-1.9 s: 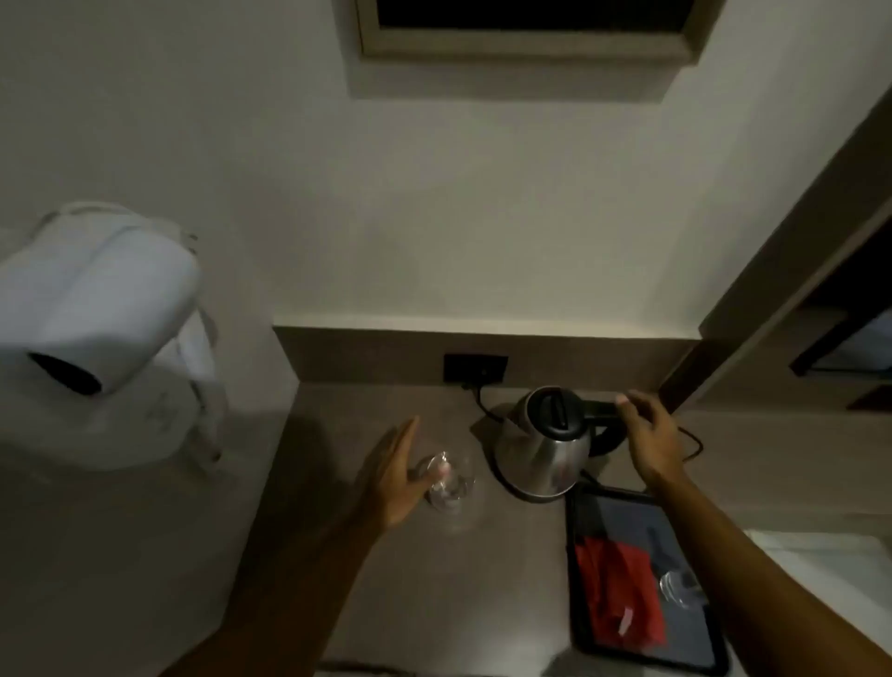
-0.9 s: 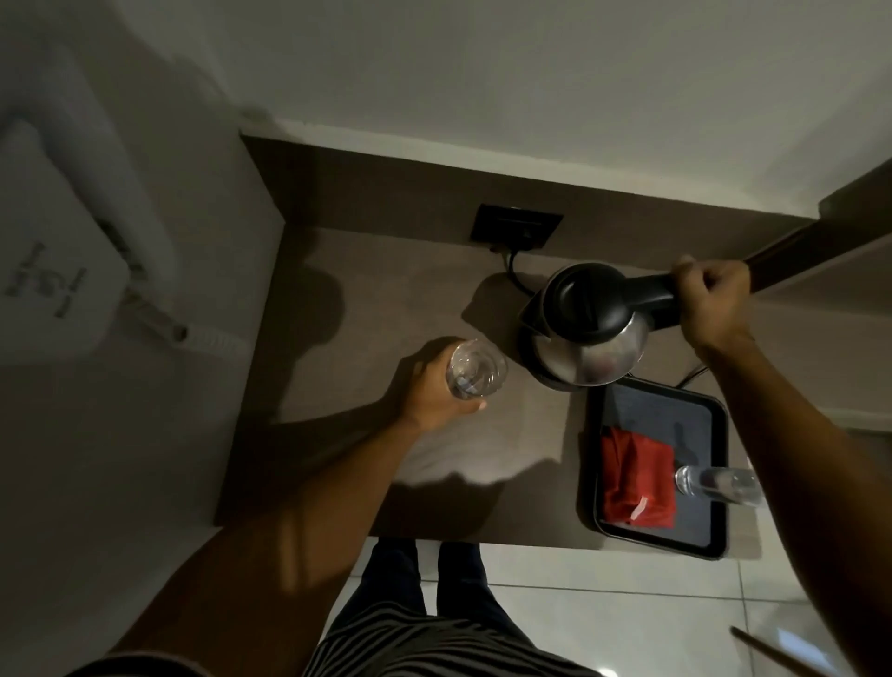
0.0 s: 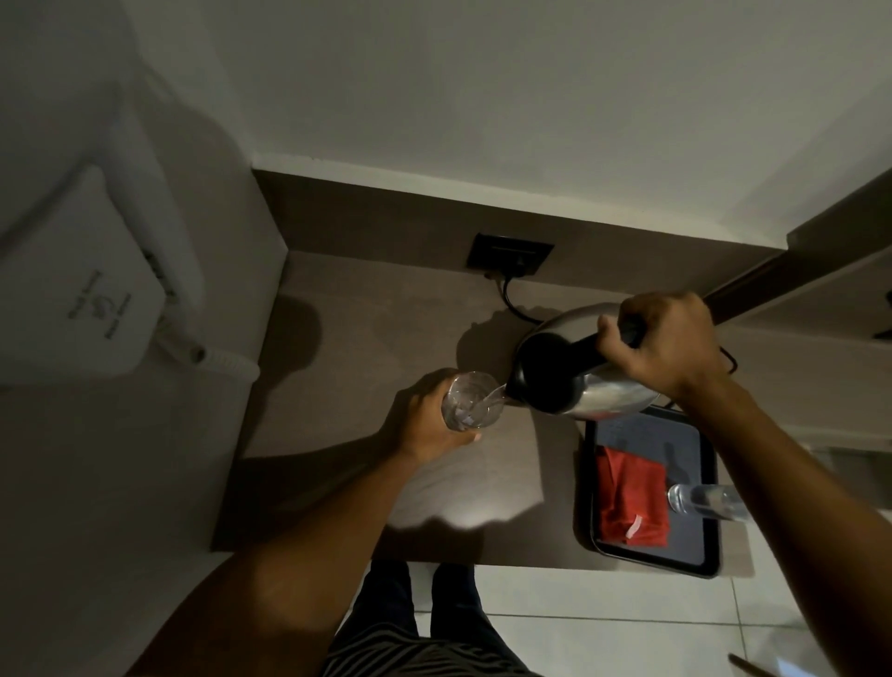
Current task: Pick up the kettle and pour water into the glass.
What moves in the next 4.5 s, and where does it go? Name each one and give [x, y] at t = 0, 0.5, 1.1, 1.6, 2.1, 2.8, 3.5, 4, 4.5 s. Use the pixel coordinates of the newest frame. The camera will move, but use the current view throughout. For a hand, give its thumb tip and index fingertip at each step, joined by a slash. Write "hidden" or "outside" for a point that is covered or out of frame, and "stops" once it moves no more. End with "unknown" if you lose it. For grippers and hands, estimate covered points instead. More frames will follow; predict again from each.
stainless steel electric kettle: [585, 363] [587, 364] [586, 366] [586, 369] [582, 372] [579, 366] [575, 361] [584, 361] [599, 343]
right hand: [605, 314]/[631, 343] [605, 312]/[634, 343] [603, 318]/[632, 345] [602, 321]/[631, 350] [600, 321]/[628, 350] [587, 315]/[623, 342] [575, 307]/[612, 335] [627, 306]/[632, 342] [700, 309]/[684, 327]

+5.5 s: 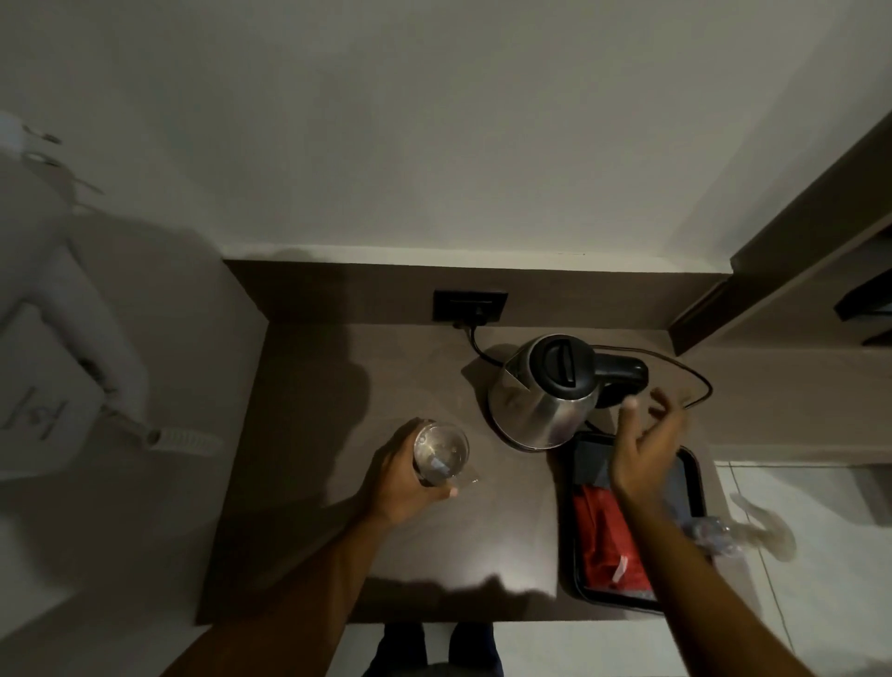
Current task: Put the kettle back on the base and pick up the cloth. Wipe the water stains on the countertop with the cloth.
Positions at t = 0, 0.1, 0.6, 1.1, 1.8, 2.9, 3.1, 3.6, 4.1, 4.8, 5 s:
clear drinking glass: [440, 452] [441, 453] [413, 451] [320, 421] stops
red cloth: [608, 542] [608, 542] [588, 519] [591, 506] [437, 442] [450, 477] [400, 588] [461, 545] [453, 558] [459, 481] [351, 546]
left hand: [457, 493]/[438, 428] [460, 492]/[436, 426] [437, 479]/[407, 428] [347, 448]/[316, 413] [318, 485]/[282, 458] [301, 520]/[273, 485] [300, 521]/[273, 485] [300, 523]/[274, 485] [304, 527]/[283, 488] stops
right hand: [632, 402]/[654, 391] [595, 453]/[624, 430] [568, 533]/[604, 495] [595, 544]/[615, 504] [446, 459]/[468, 436] [461, 504]/[480, 467] [430, 609]/[408, 578] [473, 586]/[484, 534] [480, 588]/[472, 542] [471, 503]/[493, 462] [378, 567]/[364, 523]

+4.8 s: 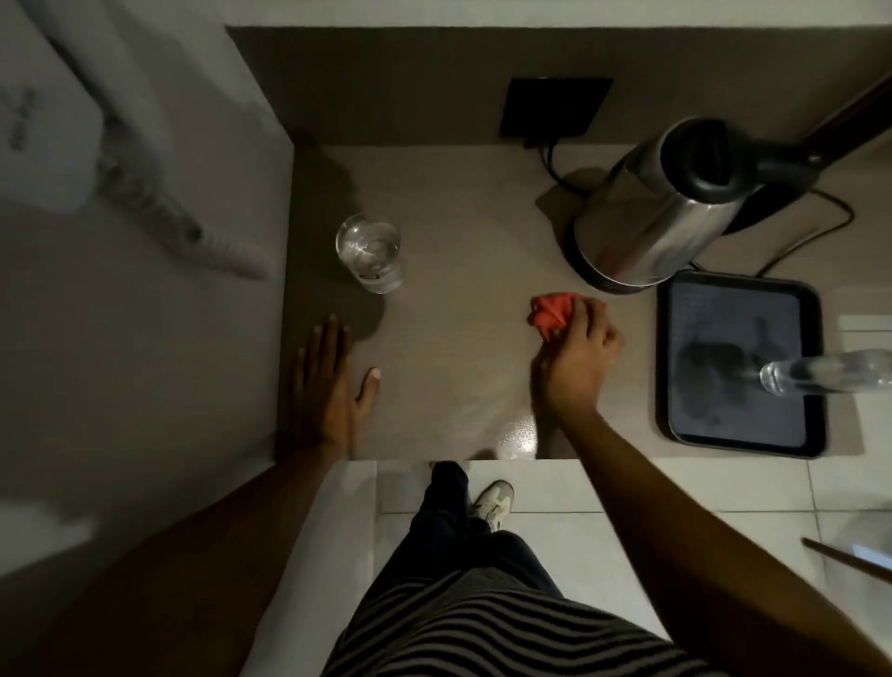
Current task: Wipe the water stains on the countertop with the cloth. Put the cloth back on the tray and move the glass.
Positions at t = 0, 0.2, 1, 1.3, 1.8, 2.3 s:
clear drinking glass: [369, 253] [369, 253] [369, 253] [369, 253] [370, 253] [466, 300]
red cloth: [553, 317] [432, 387] [394, 500] [690, 371] [725, 364] [741, 380]
left hand: [371, 371]/[342, 332] [371, 372]/[342, 333] [373, 370]/[342, 329] [382, 365]/[339, 323] [416, 272]/[351, 247] [502, 329]/[452, 276]
right hand: [552, 348]/[578, 304] [453, 411]/[436, 368] [398, 505]/[391, 478] [706, 378]/[704, 354] [720, 387]/[747, 357] [733, 403]/[754, 374]

